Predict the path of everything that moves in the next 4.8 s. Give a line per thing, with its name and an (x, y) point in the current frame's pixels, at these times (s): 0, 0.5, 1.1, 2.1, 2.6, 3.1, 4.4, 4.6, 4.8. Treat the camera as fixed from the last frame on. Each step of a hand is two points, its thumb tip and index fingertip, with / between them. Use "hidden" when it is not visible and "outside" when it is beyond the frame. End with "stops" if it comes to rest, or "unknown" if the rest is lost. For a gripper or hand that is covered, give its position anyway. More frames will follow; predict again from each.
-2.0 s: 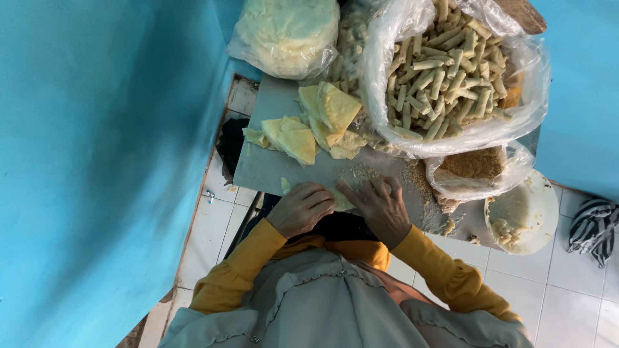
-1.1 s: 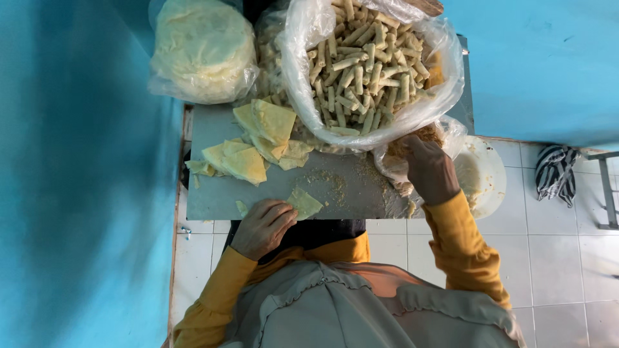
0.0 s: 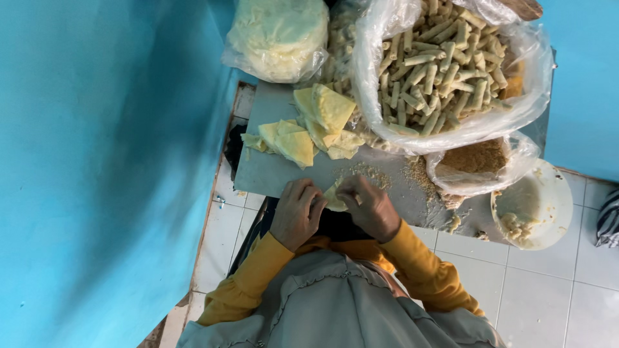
left hand: (324, 199)/(318, 194) (324, 201)/(320, 198) (332, 214)/(336, 199) (332, 206)/(336, 194) (338, 194)/(335, 192) (327, 199)/(333, 193) (315, 186)/(309, 163) (317, 178)/(318, 158) (329, 181)/(333, 159)
right hand: (341, 197)/(344, 187) (359, 201)/(357, 190) (360, 200)/(355, 178) (345, 196)/(341, 170) (346, 192)/(347, 167) (350, 196)/(349, 175) (376, 155)/(370, 136) (456, 123)/(472, 96) (408, 176)/(424, 162)

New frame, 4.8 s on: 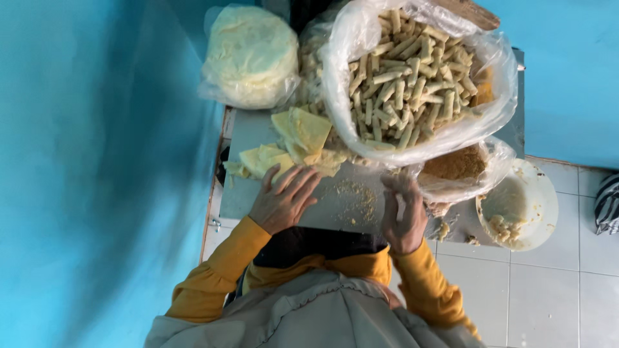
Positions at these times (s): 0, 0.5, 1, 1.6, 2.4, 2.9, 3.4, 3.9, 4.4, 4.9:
stack of triangular pastry wrappers: (265, 160) (265, 160) (265, 160) (265, 160) (276, 167) (280, 178) (300, 178) (304, 227) (357, 218) (358, 214)
crumpled pastry wrapper scraps: (234, 169) (234, 169) (234, 169) (234, 169) hidden hidden hidden hidden (289, 155) (266, 152)
left hand: (316, 199)/(317, 177) (313, 202)/(312, 171) (312, 199)/(309, 168) (311, 200)/(310, 165) (273, 165)/(255, 145) (280, 167)/(268, 154) (276, 160)/(277, 145) (275, 154)/(280, 144) (288, 159)/(293, 146) (298, 172)/(305, 160)
right hand: (391, 189)/(403, 175) (380, 219)/(384, 211) (378, 216)/(383, 205) (382, 207)/(392, 197) (386, 203)/(388, 193) (302, 190)/(327, 154) (316, 181)/(323, 157) (311, 208)/(312, 192) (373, 192)/(372, 174) (373, 197)/(382, 173)

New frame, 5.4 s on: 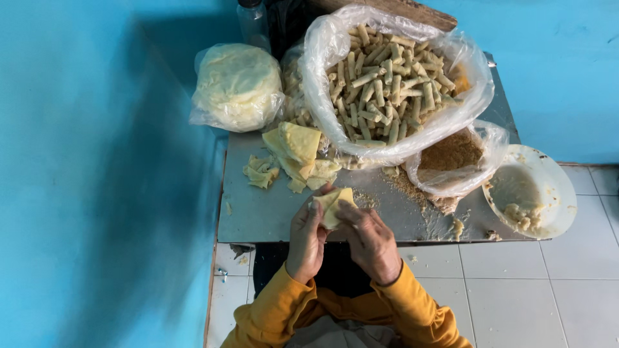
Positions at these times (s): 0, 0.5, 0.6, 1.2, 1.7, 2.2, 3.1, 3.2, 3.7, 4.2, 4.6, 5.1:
stack of triangular pastry wrappers: (333, 206) (282, 196) stops
thin yellow pastry wrapper: hidden (381, 211) (375, 213) (362, 211) (362, 212) (358, 224) (360, 227) (358, 228) (355, 232) stops
left hand: (312, 203)/(329, 189) (272, 203)/(251, 182) (292, 205)/(284, 186) (357, 226)/(356, 213) (353, 223)/(355, 219) (349, 219)/(349, 208) (346, 247)/(348, 238) (341, 247)/(347, 239) stops
right hand: (344, 230)/(347, 210) (393, 211)/(407, 189) (388, 211)/(403, 190) (368, 223)/(374, 201) (366, 228)/(378, 203) (378, 223)/(383, 200) (389, 240)/(370, 215) (385, 244)/(364, 213) (373, 253)/(359, 217) (374, 239)/(345, 213) (371, 241)/(342, 214) (372, 239)/(347, 213)

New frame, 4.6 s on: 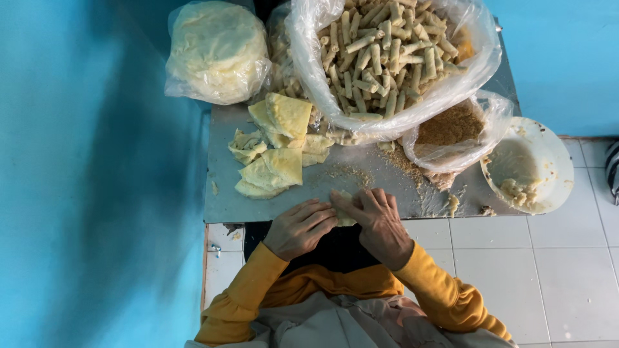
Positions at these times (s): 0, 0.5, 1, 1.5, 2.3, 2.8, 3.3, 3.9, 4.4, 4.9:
thin yellow pastry wrapper: (344, 210) (347, 211) (346, 212) (350, 209) (344, 207) (346, 201) (349, 181) (342, 196) (341, 200) (334, 196)
left hand: (329, 224)/(335, 218) (332, 225)/(336, 218) (331, 225)/(335, 218) (329, 223)/(334, 219) (332, 221)/(333, 217) (329, 209)/(332, 204) (329, 196)/(333, 188) (327, 210)/(324, 205) (328, 215)/(325, 211) (322, 214)/(318, 210)
right hand: (364, 218)/(335, 191) (365, 217)/(340, 190) (368, 215)/(344, 188) (374, 211)/(355, 208) (362, 227)/(356, 209) (356, 216)/(351, 189) (375, 187)/(371, 178) (461, 131)/(457, 112) (455, 132)/(465, 121) (343, 214)/(333, 205)

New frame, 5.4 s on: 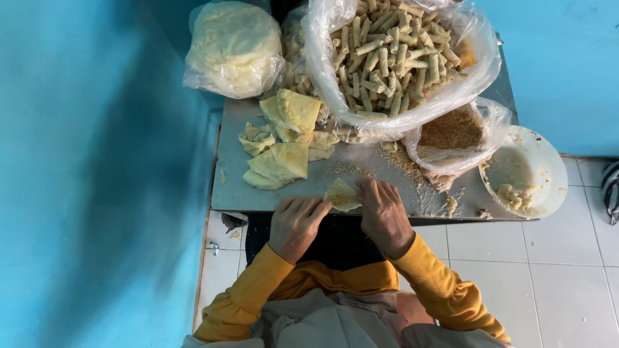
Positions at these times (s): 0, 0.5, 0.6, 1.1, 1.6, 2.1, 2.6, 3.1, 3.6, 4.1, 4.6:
stack of triangular pastry wrappers: (277, 165) (277, 165) (277, 165) (277, 165) (277, 165) (277, 165) (277, 165) (277, 165) (289, 161) (285, 162) (274, 167)
left hand: (320, 208)/(326, 202) (333, 216)/(335, 200) (333, 217)/(335, 200) (326, 208)/(336, 196) (335, 210)/(336, 196) (332, 192)/(331, 189) (324, 198)/(330, 192) (341, 214)/(328, 191) (282, 175)/(276, 147) (282, 173)/(271, 146) (301, 181)/(301, 172)
right hand: (361, 194)/(359, 185) (365, 201)/(360, 174) (365, 199)/(360, 172) (349, 210)/(340, 189) (346, 205)/(341, 177) (349, 189)/(342, 164) (352, 190)/(345, 167) (360, 206)/(346, 176) (352, 167)/(345, 145) (305, 169)/(298, 148) (356, 183)/(352, 156)

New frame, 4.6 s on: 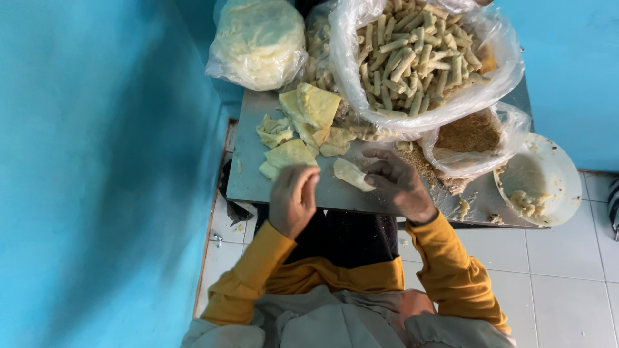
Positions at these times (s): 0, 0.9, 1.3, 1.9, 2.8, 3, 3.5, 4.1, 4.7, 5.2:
thin yellow pastry wrapper: (352, 175) (351, 197) (354, 194) (366, 173) (357, 195) stops
left hand: (315, 175)/(316, 166) (346, 196)/(345, 188) (345, 195)/(340, 187) (280, 155)/(281, 133) (342, 215)/(343, 202) (341, 216)/(343, 203) (341, 216)/(345, 204) (340, 216)/(345, 203) (340, 216)/(344, 203) (337, 206)/(340, 196)
right hand: (369, 181)/(366, 155) (360, 196)/(369, 172) (365, 195)/(373, 172) (378, 183)/(371, 178) (469, 248)/(463, 218) (463, 240)/(448, 225) (375, 196)/(355, 174) (375, 211)/(360, 192) (451, 133)/(449, 131) (438, 130)/(442, 124)

